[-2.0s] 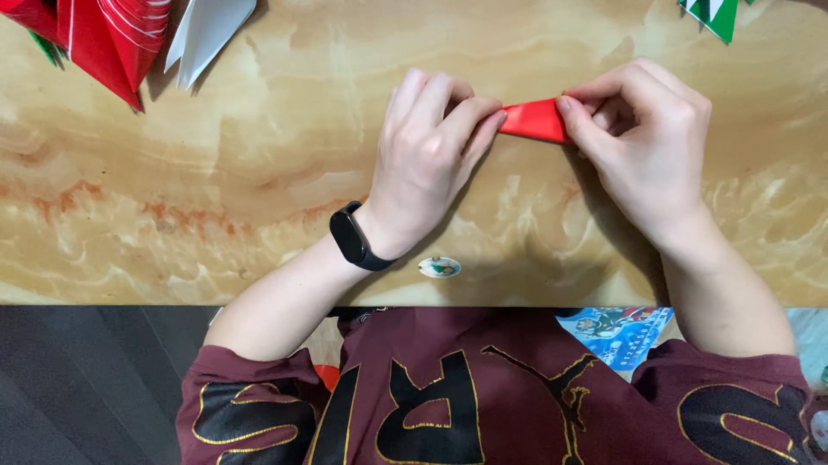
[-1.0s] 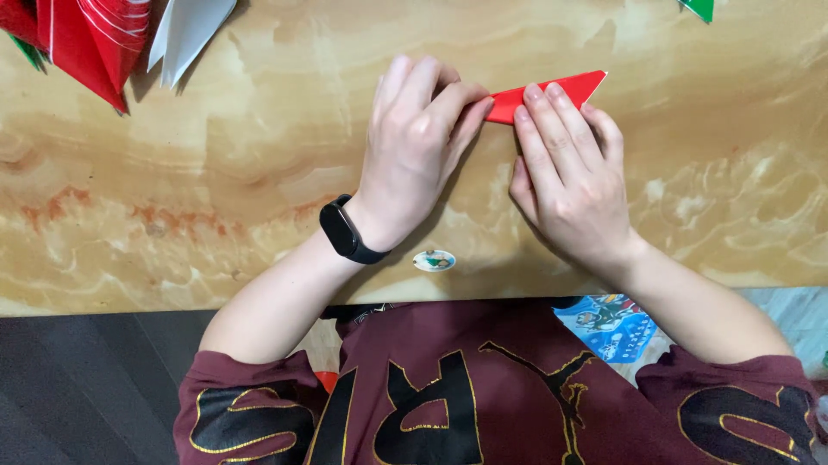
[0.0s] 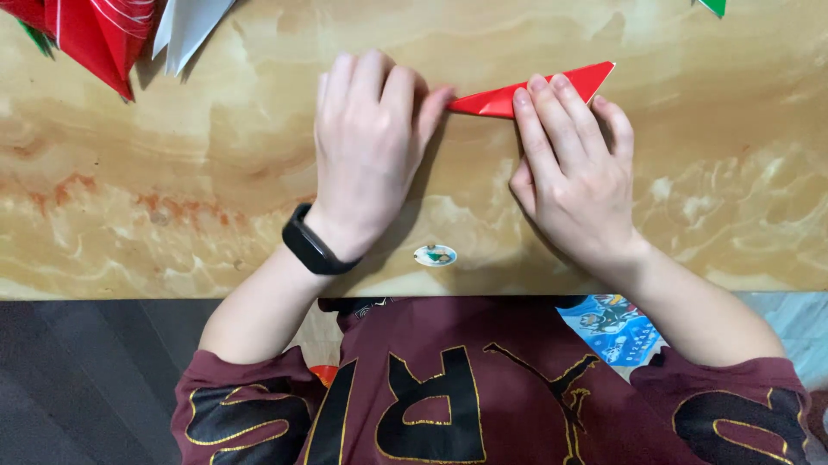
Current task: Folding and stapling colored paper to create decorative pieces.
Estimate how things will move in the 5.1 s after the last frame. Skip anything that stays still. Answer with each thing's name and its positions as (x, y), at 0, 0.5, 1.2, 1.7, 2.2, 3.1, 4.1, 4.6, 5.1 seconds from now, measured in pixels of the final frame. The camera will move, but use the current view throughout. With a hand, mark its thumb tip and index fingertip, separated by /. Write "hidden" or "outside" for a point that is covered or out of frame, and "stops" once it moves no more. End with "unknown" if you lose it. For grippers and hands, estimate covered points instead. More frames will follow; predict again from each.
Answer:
red folded paper cone: (537, 94) (520, 95) (519, 98) (516, 91) (526, 92) (537, 83) (500, 88) stops
left hand: (452, 99)/(430, 95) (493, 177)/(485, 99) (490, 188)/(482, 106) (488, 160)/(485, 98) (490, 160)/(471, 90) (508, 110)/(516, 60) (491, 95)/(496, 38) (498, 136)/(507, 87) (499, 142)/(503, 113)
right hand: (526, 151)/(522, 88) (521, 155)/(516, 91) (520, 157)/(515, 92) (501, 163)/(517, 94) (551, 153)/(551, 106) (592, 138)/(589, 111) (549, 131)/(525, 106) (534, 147)/(521, 113) (537, 130)/(528, 112)

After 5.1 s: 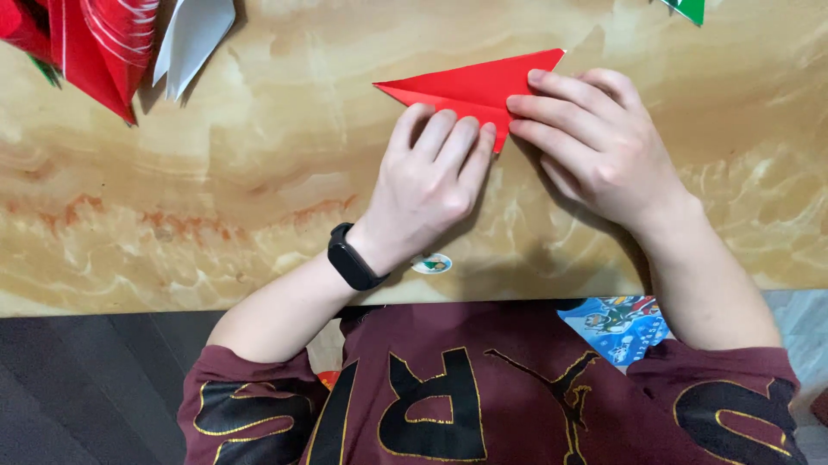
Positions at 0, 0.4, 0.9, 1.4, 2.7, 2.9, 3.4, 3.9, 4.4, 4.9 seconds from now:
red folded paper cone: (481, 93) (482, 88) (481, 93) (483, 95) (478, 97) (475, 89) (472, 82) (507, 102) outside outside
left hand: (486, 147)/(488, 120) (490, 129)/(482, 124) (486, 127)/(479, 123) (482, 126)/(469, 133) (483, 178)/(484, 126) (470, 188)/(476, 131) (477, 138)/(485, 87) (483, 67)/(482, 43) outside outside
right hand: (524, 136)/(513, 119) (541, 145)/(519, 118) (536, 154)/(513, 119) (533, 153)/(514, 119) (521, 142)/(512, 114) (518, 127)/(511, 105) (589, 97)/(569, 101) (604, 71)/(584, 57) outside unknown

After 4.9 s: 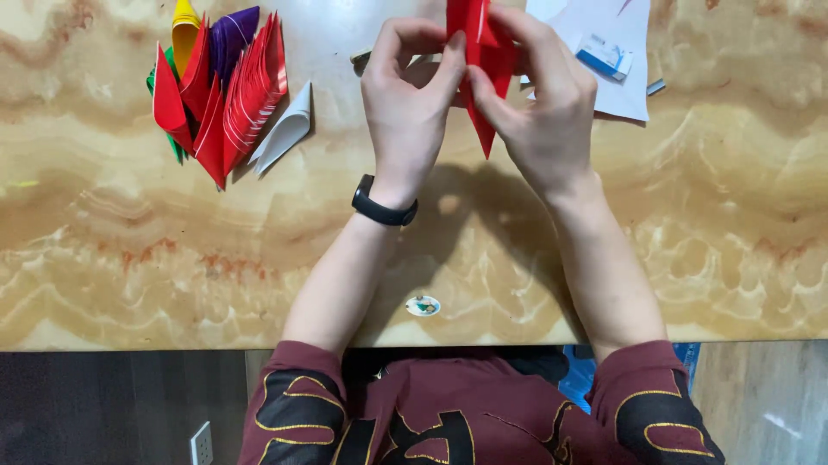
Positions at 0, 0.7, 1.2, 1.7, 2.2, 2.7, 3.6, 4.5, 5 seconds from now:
red folded paper cone: (484, 62) (509, 60) (550, 34) (588, 42) (597, 41) (608, 47) (441, 15) (443, 20) (496, 25)
cream stapler: (364, 62) (364, 62) (364, 62) (364, 62) (364, 62) (364, 62) (364, 62) (499, 52) (496, 68)
left hand: (460, 44)/(447, 34) (487, 62)/(489, 48) (511, 92)/(511, 72) (506, 82)/(515, 52) (515, 88)/(523, 60) (528, 92)/(533, 68) (407, 29)/(405, 8) (402, 21)/(400, 7) (439, 43)/(440, 23)
right hand: (485, 64)/(500, 9) (521, 79)/(532, 57) (571, 51)/(552, 51) (570, 83)/(559, 69) (560, 95)/(557, 70) (558, 81)/(554, 73) (591, 37)/(561, 30) (519, 92)/(524, 17) (504, 112)/(505, 33)

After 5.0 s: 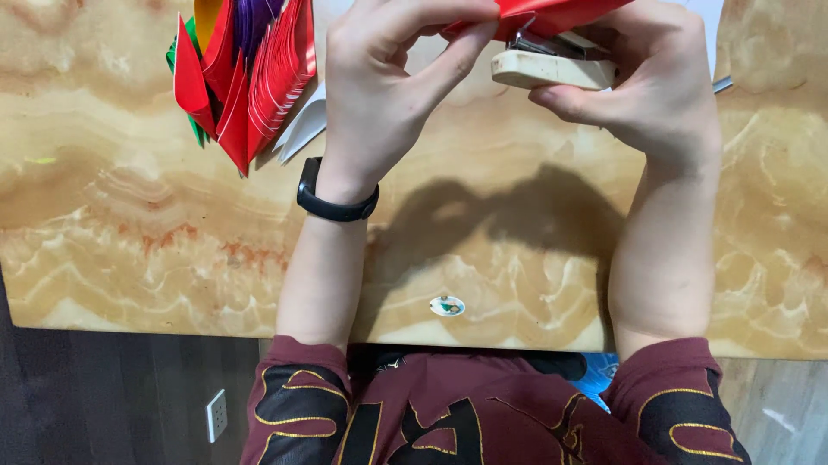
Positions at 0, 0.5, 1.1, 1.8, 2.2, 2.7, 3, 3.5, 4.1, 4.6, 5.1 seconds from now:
red folded paper cone: (550, 13) (561, 19) (610, 43) (440, 11) (506, 17) (552, 33) (491, 60) (479, 68) (558, 8) (520, 20) (420, 30)
cream stapler: (554, 61) (561, 64) (573, 81) (484, 95) (484, 87) stops
left hand: (484, 31)/(489, 9) (488, 46)/(495, 17) (522, 99)/(513, 39) (438, 18)/outside (478, 54)/outside (510, 76)/(533, 37) (490, 28)/(512, 27) (479, 18)/(501, 21) (487, 69)/(481, 9) (441, 66)/(445, 9) (380, 80)/(363, 48)
right hand: (542, 108)/(550, 22) (546, 107)/(547, 22) (551, 116)/(572, 38) (494, 114)/(493, 70) (543, 97)/(531, 36) (524, 92)/(523, 90) (508, 125)/(502, 109) (481, 119)/(497, 112) (512, 37)/(522, 64) (466, 74)/(463, 90) (548, 48)/(529, 4)

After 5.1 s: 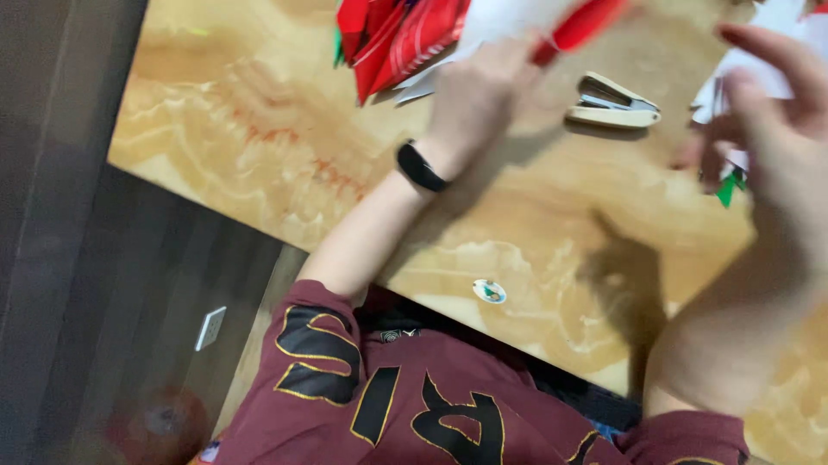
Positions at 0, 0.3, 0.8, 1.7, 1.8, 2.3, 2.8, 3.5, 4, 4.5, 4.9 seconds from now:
red folded paper cone: (580, 26) (382, 22) (389, 18) stops
red triangular paper with white back: (770, 71) (770, 71) (770, 71) (770, 71) (770, 71) outside outside (765, 167) (758, 181) (731, 213) (746, 206)
small blue and white staple box: outside outside outside (805, 79) (807, 84) (807, 84) (807, 84) hidden hidden hidden hidden
left hand: (530, 60)/(533, 22) (389, 35)/(381, 8) (578, 114)/(567, 112) (590, 164)/(563, 172) (590, 164)/(563, 173) (593, 131)/(618, 106) (686, 154)/(698, 125) (639, 157)/(642, 137) (632, 183)/(654, 157) (646, 197)/(646, 190) (653, 201)/(651, 199)
right hand: (733, 83)/(727, 33) (779, 91)/(758, 41) (825, 135)/outside (822, 112)/outside (802, 157)/outside outside (749, 194)/(755, 195) (711, 204)/(740, 180) (702, 221)/(731, 201) (664, 224)/(709, 187) (692, 222)/(696, 208)

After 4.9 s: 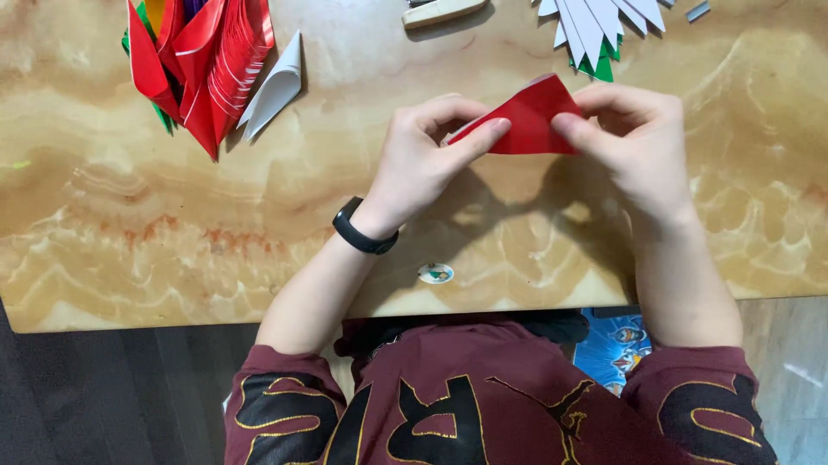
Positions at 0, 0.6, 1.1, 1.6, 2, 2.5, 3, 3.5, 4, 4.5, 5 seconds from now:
red triangular paper with white back: (528, 123) (542, 119) (538, 122) (537, 123) (534, 123) (535, 124) (509, 170) (457, 121) (441, 96) (481, 96) (507, 140)
left hand: (497, 131)/(499, 128) (500, 134)/(504, 126) (495, 135)/(500, 131) (493, 134)/(500, 127) (490, 133)/(497, 127) (491, 132)/(498, 131) (506, 145)/(510, 118) (418, 76)/(421, 72) (391, 59)/(394, 54) (487, 112)/(490, 89) (494, 143)/(494, 134)
right hand: (562, 126)/(559, 110) (583, 87)/(581, 78) (574, 95)/(580, 83) (573, 94)/(580, 84) (569, 94)/(573, 85) (570, 95)/(571, 84) (524, 145)/(524, 139) (546, 144)/(539, 145) (535, 108)/(529, 81) (541, 113)/(533, 78) (543, 106)/(551, 99)

